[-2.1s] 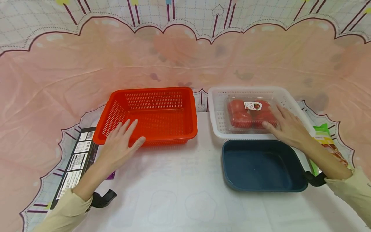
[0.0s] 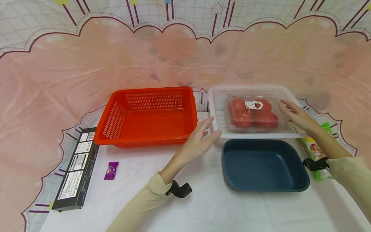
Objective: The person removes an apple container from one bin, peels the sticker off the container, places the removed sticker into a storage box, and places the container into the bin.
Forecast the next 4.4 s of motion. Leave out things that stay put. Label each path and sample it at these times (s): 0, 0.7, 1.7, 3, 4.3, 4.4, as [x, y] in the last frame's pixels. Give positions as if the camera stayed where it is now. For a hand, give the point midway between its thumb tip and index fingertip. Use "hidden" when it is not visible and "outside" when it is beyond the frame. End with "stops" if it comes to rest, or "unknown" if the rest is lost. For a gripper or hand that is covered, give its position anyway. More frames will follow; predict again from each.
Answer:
right hand: [277, 103] [275, 107] [272, 110] [275, 101] [278, 97] [278, 97]

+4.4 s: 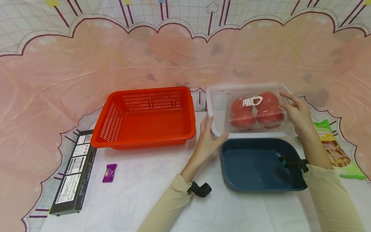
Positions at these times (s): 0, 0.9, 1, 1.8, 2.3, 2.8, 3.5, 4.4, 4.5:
white fruit label sticker: [252, 101] [253, 98] [253, 97] [257, 95] [259, 95] [259, 96] [259, 99] [251, 100] [249, 100]
left hand: [216, 124] [216, 124] [216, 124] [216, 124] [216, 124] [216, 124] [213, 121] [223, 106] [221, 106]
right hand: [276, 96] [279, 96] [280, 96] [284, 98] [288, 98] [289, 99] [294, 100] [285, 100] [283, 101]

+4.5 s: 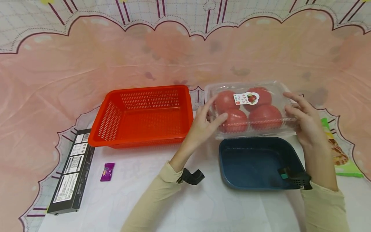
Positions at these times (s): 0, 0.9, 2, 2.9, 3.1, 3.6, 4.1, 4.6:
clear plastic container of red fruit: [248, 110] [225, 118] [181, 149] [159, 183] stops
white fruit label sticker: [246, 99] [221, 107] [179, 136] [155, 171] stops
left hand: [219, 105] [192, 112] [149, 144] [132, 178] [133, 180] [130, 165] [131, 156] [132, 157]
right hand: [281, 99] [251, 114] [208, 144] [180, 177] [180, 178] [179, 176] [150, 171] [144, 168]

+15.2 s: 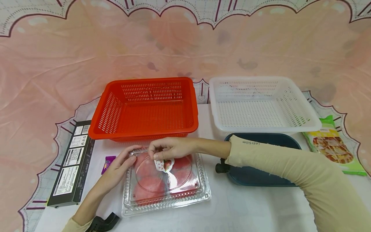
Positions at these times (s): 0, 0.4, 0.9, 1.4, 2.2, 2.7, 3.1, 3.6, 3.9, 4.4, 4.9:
white fruit label sticker: [164, 165] [164, 165] [164, 164] [162, 158] [230, 163] [253, 158] [254, 161] [254, 164] [254, 161] stops
right hand: [150, 159] [151, 158] [152, 156] [151, 154] [217, 159] [241, 153] [244, 157] [244, 161] [250, 162] [259, 163] [255, 156]

